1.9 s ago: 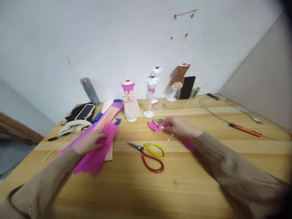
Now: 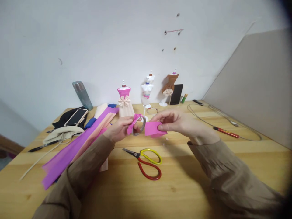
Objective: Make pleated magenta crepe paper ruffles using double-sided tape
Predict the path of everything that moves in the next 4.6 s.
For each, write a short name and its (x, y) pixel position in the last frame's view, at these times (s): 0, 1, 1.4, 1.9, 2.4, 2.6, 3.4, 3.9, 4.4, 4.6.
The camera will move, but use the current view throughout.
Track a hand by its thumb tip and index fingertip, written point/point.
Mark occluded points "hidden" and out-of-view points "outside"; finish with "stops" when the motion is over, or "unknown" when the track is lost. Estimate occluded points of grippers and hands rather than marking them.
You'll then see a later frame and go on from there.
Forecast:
magenta crepe paper strip: (155, 128) (167, 133) (169, 137) (160, 139) (160, 142) (157, 131) (162, 134) (152, 142) (153, 141) (154, 139)
double-sided tape roll with magenta ruffle: (138, 124) (145, 129) (141, 125) (135, 120) (134, 119) (135, 119) (138, 126) (139, 131) (137, 137) (137, 135)
left hand: (139, 119)/(136, 126) (146, 137)/(151, 136) (143, 132)/(148, 130) (137, 126)/(142, 123) (136, 125)/(140, 122) (136, 125)/(141, 121) (135, 133)/(141, 129) (133, 139)/(142, 138) (133, 136)/(142, 137) (133, 135)/(142, 136)
right hand: (157, 131)/(152, 125) (155, 132)/(159, 132) (154, 134)/(152, 134) (148, 135)/(151, 137) (145, 129)/(148, 132) (148, 129)/(148, 134) (158, 133)/(155, 125) (149, 139)/(146, 137) (146, 139)/(142, 139) (146, 137)/(142, 138)

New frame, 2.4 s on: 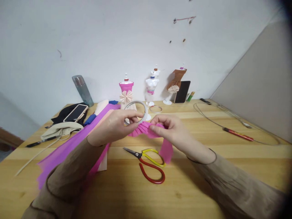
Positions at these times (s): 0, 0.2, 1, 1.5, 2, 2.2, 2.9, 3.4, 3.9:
magenta crepe paper strip: (166, 143) (162, 130) (169, 134) (157, 143) (157, 142) (159, 139) (162, 139) (163, 140) (171, 144)
double-sided tape roll with magenta ruffle: (136, 116) (137, 115) (140, 124) (141, 129) (139, 136) (140, 134) (142, 140) (141, 149) (144, 146)
left hand: (138, 123)/(143, 119) (138, 123)/(144, 119) (136, 132)/(144, 127) (135, 138)/(145, 138) (134, 135)/(145, 136) (135, 134)/(144, 135) (142, 143)/(147, 139) (148, 152)/(148, 155) (151, 148)/(148, 151)
right hand: (148, 127)/(151, 131) (151, 127)/(152, 133) (164, 132)/(161, 123) (153, 139)/(149, 137) (149, 139)/(144, 139) (149, 137)/(145, 137) (152, 136)/(151, 138) (157, 139)/(156, 139) (162, 142)/(167, 143)

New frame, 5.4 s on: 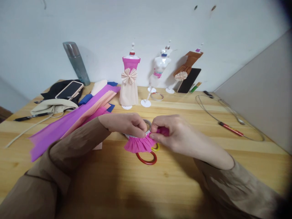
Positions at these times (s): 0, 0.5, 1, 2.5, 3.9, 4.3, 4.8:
magenta crepe paper strip: (162, 132) (155, 131) (151, 129) (153, 122) (153, 126) (153, 131) (153, 127)
double-sided tape roll with magenta ruffle: (142, 131) (140, 129) (137, 129) (138, 122) (141, 114) stops
left hand: (143, 138)/(133, 131) (140, 134)/(133, 131) (140, 134)/(126, 129) (138, 124)/(133, 128) (138, 120)/(130, 123) (139, 120)/(131, 124) (137, 119)/(128, 123)
right hand: (153, 133)/(157, 138) (152, 134)/(153, 136) (145, 131)/(140, 125) (146, 124)/(147, 120) (147, 125)/(150, 132) (146, 127)/(145, 133) (146, 127)/(146, 132)

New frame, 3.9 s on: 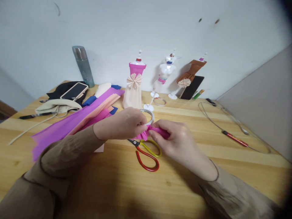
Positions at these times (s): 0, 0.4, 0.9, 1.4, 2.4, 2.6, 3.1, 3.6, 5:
left hand: (143, 125)/(135, 127) (143, 125)/(136, 128) (142, 124)/(133, 126) (141, 124)/(134, 128) (142, 127)/(134, 128) (142, 128)/(134, 129) (145, 128)/(135, 129) (145, 128)/(136, 133) (138, 127)/(130, 129)
right hand: (152, 130)/(154, 137) (151, 132)/(149, 138) (150, 132)/(150, 137) (150, 128)/(151, 133) (147, 132)/(152, 138) (147, 131)/(152, 138) (149, 131)/(153, 138) (149, 129)/(158, 139) (160, 125)/(160, 118)

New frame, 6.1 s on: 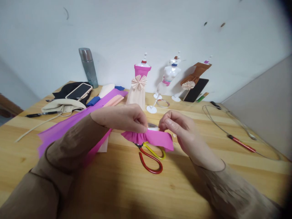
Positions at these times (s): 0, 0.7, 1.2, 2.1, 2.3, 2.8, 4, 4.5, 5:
magenta crepe paper strip: (159, 139) (159, 136) (160, 137) (162, 138) (161, 137) (161, 139) (165, 137) (165, 136) (157, 126)
double-sided tape roll with magenta ruffle: (149, 128) (148, 127) (149, 127) (149, 127) (149, 127) (151, 127) (153, 123) (152, 120) (148, 121)
left hand: (141, 132)/(134, 134) (142, 130)/(133, 135) (144, 132)/(134, 135) (143, 130)/(135, 134) (143, 131)/(136, 135) (148, 132)/(137, 131) (148, 129)/(140, 129) (145, 125)/(138, 126) (146, 123)/(141, 127)
right hand: (163, 119)/(164, 128) (152, 136)/(158, 144) (154, 133)/(155, 140) (154, 132)/(158, 137) (153, 133)/(158, 138) (152, 135)/(154, 140) (153, 131)/(166, 139) (158, 125)/(165, 132) (159, 127)/(156, 126)

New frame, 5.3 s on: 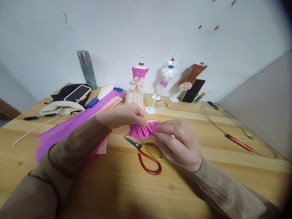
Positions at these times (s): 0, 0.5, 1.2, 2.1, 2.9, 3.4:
magenta crepe paper strip: (154, 128) (155, 128) (159, 128) (164, 134) (167, 132) (166, 133)
double-sided tape roll with magenta ruffle: (147, 123) (148, 123) (150, 120) stops
left hand: (145, 126)/(142, 130) (146, 126)/(140, 129) (146, 125)/(142, 131) (143, 124)/(136, 124) (146, 126)/(137, 126) (146, 126)/(138, 127)
right hand: (157, 136)/(153, 138) (157, 132)/(154, 134) (168, 117)/(167, 124) (157, 130)/(163, 137) (157, 127)/(161, 132) (156, 127)/(164, 132)

